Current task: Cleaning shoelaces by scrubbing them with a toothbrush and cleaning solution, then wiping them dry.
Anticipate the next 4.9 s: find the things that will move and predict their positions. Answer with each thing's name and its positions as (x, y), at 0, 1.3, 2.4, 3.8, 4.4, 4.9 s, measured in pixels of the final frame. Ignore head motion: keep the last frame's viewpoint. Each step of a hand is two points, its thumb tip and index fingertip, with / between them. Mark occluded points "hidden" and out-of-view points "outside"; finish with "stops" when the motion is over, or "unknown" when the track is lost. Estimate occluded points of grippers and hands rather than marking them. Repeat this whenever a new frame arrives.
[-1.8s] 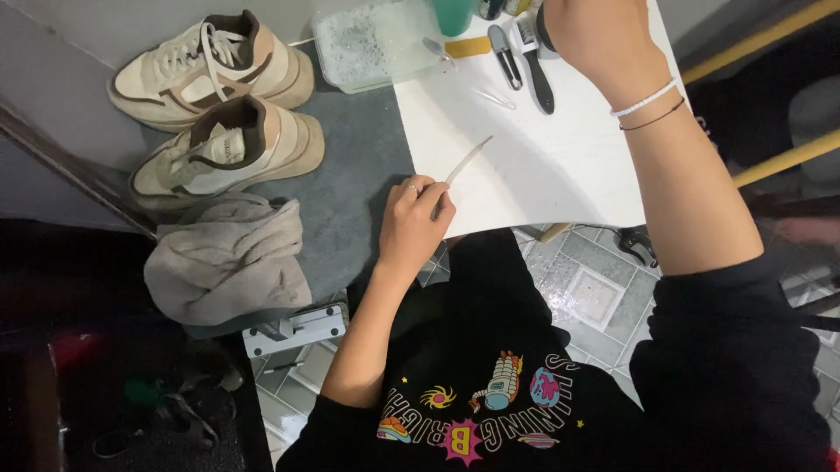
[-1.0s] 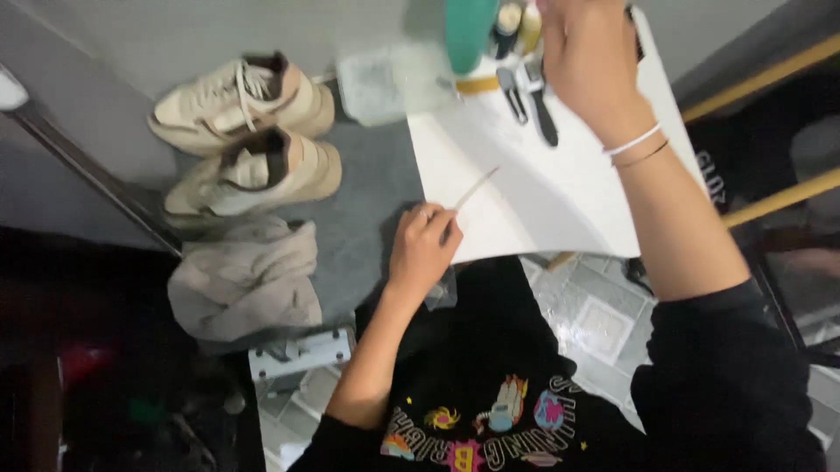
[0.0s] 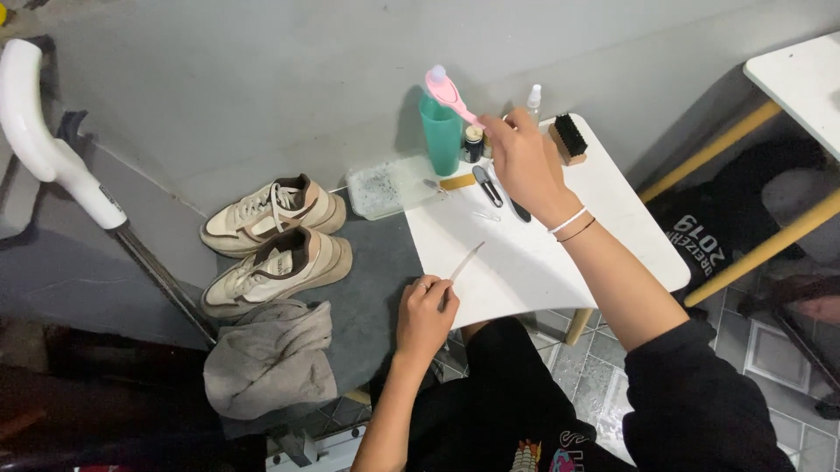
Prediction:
pink cleaning brush: (470, 118) (484, 284) (494, 260) (492, 257) (485, 264) (491, 256)
right hand: (498, 134)/(484, 129) (507, 303)/(498, 290) (515, 279)/(503, 266) (512, 275)/(500, 263) (509, 279)/(497, 266) (512, 272)/(499, 262)

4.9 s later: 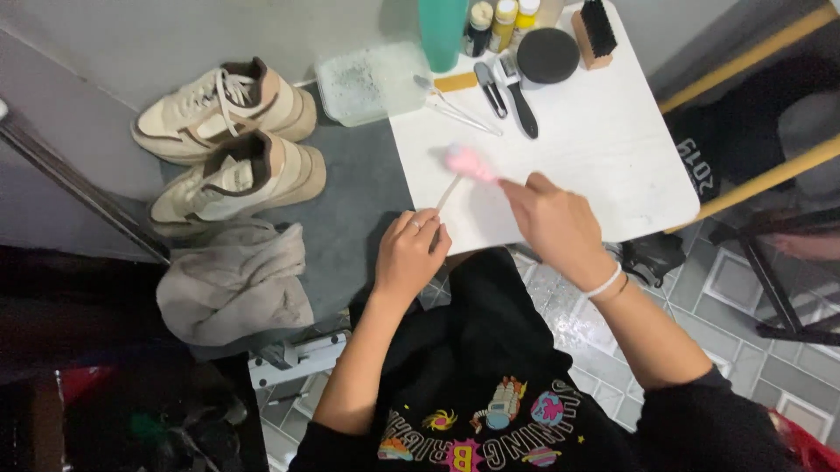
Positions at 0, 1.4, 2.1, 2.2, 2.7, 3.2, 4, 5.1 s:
pink cleaning brush: (491, 178) (487, 184) (487, 192) (494, 176) (490, 182) (482, 191) (473, 203) (473, 203)
right hand: (514, 199)/(499, 186) (514, 203)/(499, 190) (509, 219)/(490, 207) (519, 199)/(504, 188) (508, 209)/(492, 200) (505, 219)/(488, 209) (499, 221)/(483, 212) (501, 214)/(484, 203)

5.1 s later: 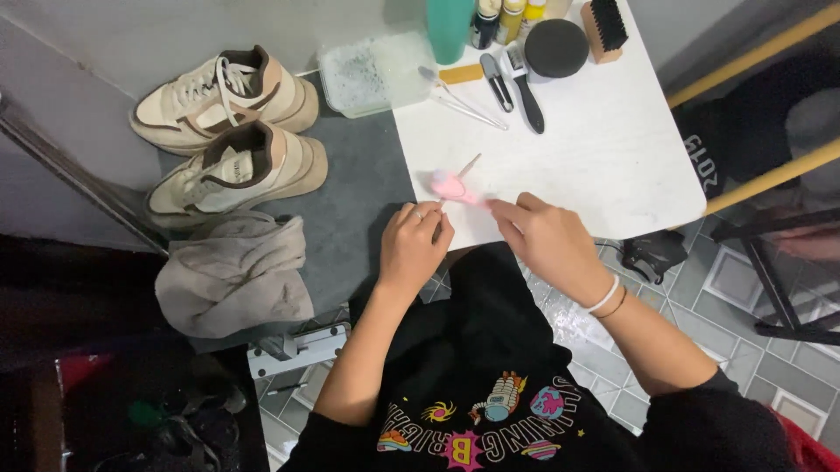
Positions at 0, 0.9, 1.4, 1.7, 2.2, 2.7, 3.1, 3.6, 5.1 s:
pink cleaning brush: (478, 201) (489, 188) (476, 203) (483, 194) (471, 207) (481, 194) (503, 166) (484, 187) (498, 178)
right hand: (506, 212)/(489, 201) (509, 214)/(494, 205) (502, 212)/(488, 205) (508, 211)/(494, 205) (500, 212)/(483, 204) (509, 201)/(495, 193) (519, 193)/(505, 184) (503, 211)/(492, 205) (520, 198)/(507, 188)

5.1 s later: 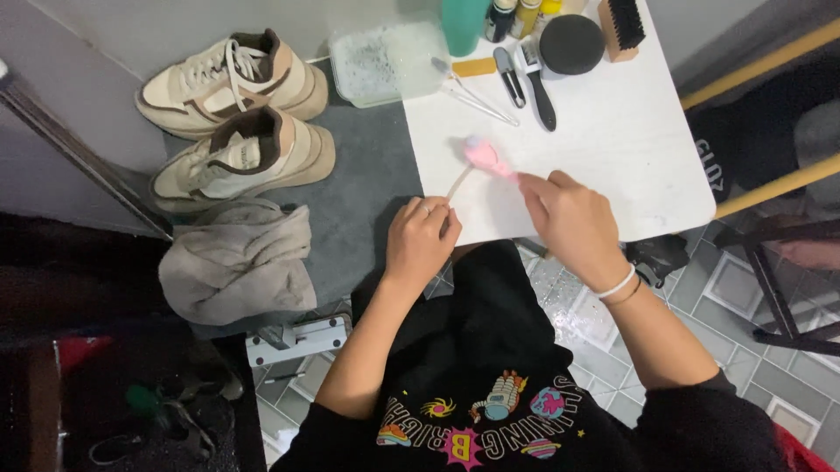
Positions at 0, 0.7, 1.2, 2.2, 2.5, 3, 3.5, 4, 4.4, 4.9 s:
pink cleaning brush: (508, 173) (507, 170) (521, 183) (476, 197) (488, 183) (478, 205) (488, 197) (503, 177) (510, 171) (478, 202)
beige shoelace: (450, 194) (452, 186) (451, 193) (439, 205) stops
left hand: (448, 211)/(446, 217) (446, 207)/(449, 192) (453, 207)/(449, 188) (432, 212)/(415, 184) (433, 213)/(420, 188) (433, 213)/(419, 194) (433, 214)/(418, 196) (434, 212)/(420, 199) (432, 213)/(419, 203) (430, 212)/(418, 208)
right hand: (529, 195)/(516, 184) (529, 189)/(521, 181) (540, 205)/(532, 196) (500, 208)/(494, 206) (515, 198)/(504, 190) (500, 217)/(491, 210) (506, 217)/(499, 208) (520, 198)/(512, 191) (520, 196)/(514, 191) (505, 212)/(496, 204)

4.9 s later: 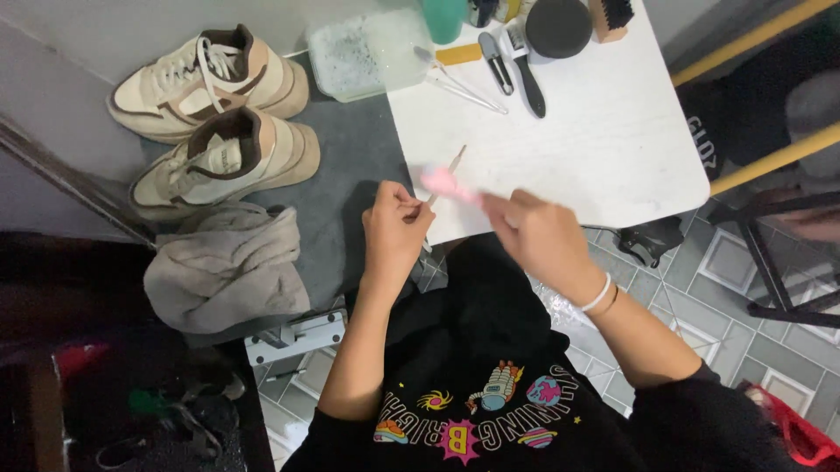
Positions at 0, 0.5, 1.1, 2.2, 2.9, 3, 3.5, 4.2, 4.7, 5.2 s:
pink cleaning brush: (470, 195) (483, 185) (545, 63) hidden hidden hidden hidden hidden hidden hidden
beige shoelace: (430, 202) (430, 202) (431, 201) (429, 197) (427, 201) (429, 201) (435, 222) (402, 206) (381, 194) (466, 197)
gray cloth: (224, 266) (224, 266) (224, 266) (224, 266) (224, 266) (220, 288) (232, 283) (505, 202) (510, 226) (522, 267)
left hand: (422, 207)/(410, 204) (421, 208)/(411, 207) (423, 206)/(408, 214) (423, 207)/(413, 219) (428, 215)/(421, 212) (425, 215)/(422, 212) (414, 234)/(408, 236) (392, 210)/(390, 214) (371, 203)/(362, 208) (462, 205)/(452, 196)
right hand: (498, 205)/(488, 196) (502, 205)/(493, 198) (570, 98)/(565, 87) (448, 35)/(410, 8) (186, 296)/(187, 247) (175, 306)/(171, 249) (257, 245)/(219, 233) (485, 113)/(480, 105) (450, 149)/(442, 145) (515, 252)/(502, 242)

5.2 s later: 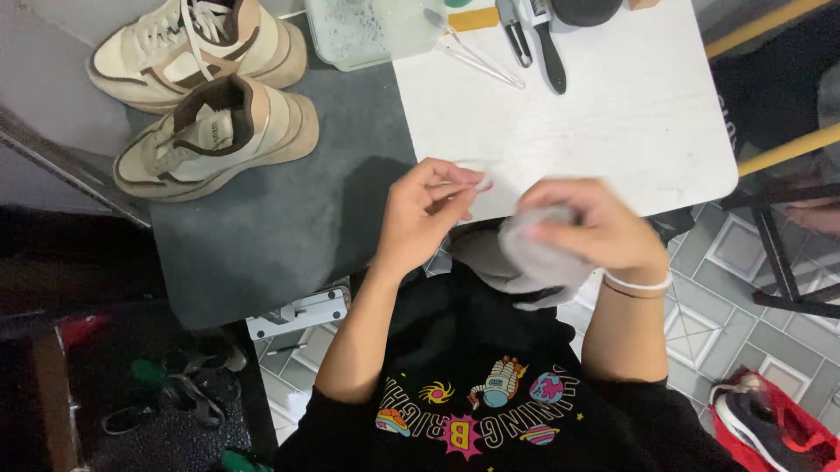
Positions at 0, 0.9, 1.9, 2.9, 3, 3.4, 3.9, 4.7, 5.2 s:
beige shoelace: (472, 181) (431, 211) hidden (444, 204) (448, 189) (442, 199) (441, 211) (461, 225) (454, 216)
gray cloth: (529, 256) (521, 218) (275, 261) (250, 248) stops
left hand: (468, 189)/(457, 179) (420, 215)/(416, 190) (460, 287)/(444, 282) (434, 216)/(405, 211) (439, 200)/(413, 195) (427, 196)/(401, 196) (415, 214)/(411, 213) (454, 223)/(442, 188) (425, 204)/(431, 188)
right hand: (523, 242)/(509, 230) (445, 187)/(446, 187) (308, 240)/(323, 197) (510, 62)/(503, 45) (517, 77)/(510, 60) (477, 208)/(459, 188) (504, 193)/(508, 158) (469, 227)/(475, 189) (473, 232)/(478, 199)

